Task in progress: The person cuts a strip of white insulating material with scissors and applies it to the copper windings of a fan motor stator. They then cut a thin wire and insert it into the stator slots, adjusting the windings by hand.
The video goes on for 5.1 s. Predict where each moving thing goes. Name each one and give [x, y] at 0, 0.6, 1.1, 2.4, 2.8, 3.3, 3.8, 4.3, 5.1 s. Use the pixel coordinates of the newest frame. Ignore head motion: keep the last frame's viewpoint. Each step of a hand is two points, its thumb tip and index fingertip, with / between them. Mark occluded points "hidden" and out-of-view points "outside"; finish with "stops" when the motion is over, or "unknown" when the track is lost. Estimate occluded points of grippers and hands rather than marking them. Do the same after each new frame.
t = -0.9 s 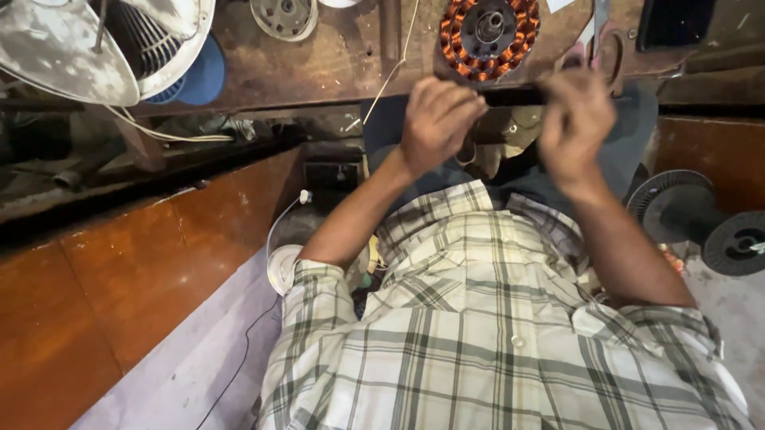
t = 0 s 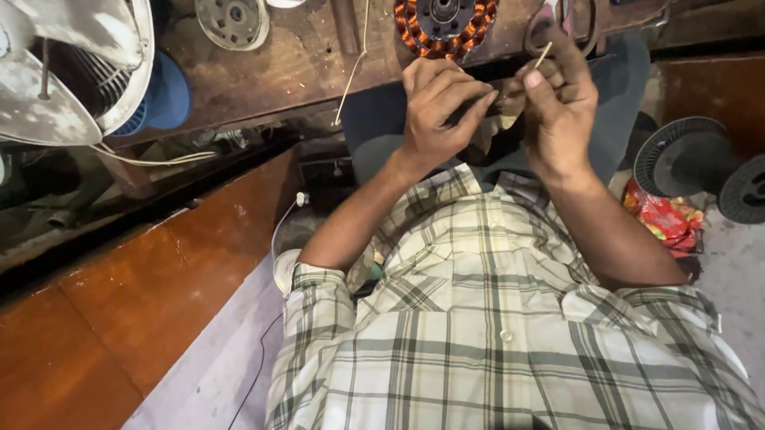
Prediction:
short cream insulating sleeve: [543, 56] [530, 67] [526, 71] hidden [470, 49] [470, 49] [470, 49] hidden hidden
short cream insulating sleeve: hidden hidden hidden hidden outside [464, 61] [483, 61] [503, 61] [544, 54]
left hand: [490, 96]/[485, 88] [492, 95]/[484, 87] [492, 96]/[484, 90] [453, 121]/[423, 77] [449, 67]/[445, 45] [458, 90]/[455, 80] [468, 121]/[465, 115] [480, 96]/[479, 71] [499, 88]/[493, 80]
right hand: [534, 76]/[546, 46] [534, 72]/[534, 63] [530, 75]/[528, 67] [516, 43]/[522, 24] [533, 25]/[547, 13] [488, 74]/[483, 53] [475, 81]/[466, 62] [494, 83]/[500, 72] [541, 61]/[541, 50]

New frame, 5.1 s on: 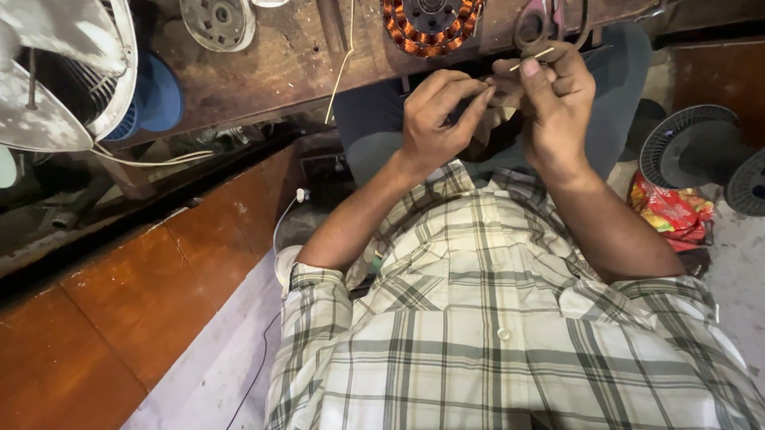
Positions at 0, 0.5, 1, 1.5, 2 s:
short cream insulating sleeve: [532, 59] [523, 63] [502, 73] [481, 69] [460, 65]
left hand: [488, 92]/[482, 85] [486, 96]/[479, 88] [468, 90]/[461, 67] [473, 99]/[468, 78] [406, 83]/[385, 63]
right hand: [531, 64]/[531, 53] [524, 65]/[523, 58] [500, 78]/[496, 67] [463, 93]/[463, 70] outside

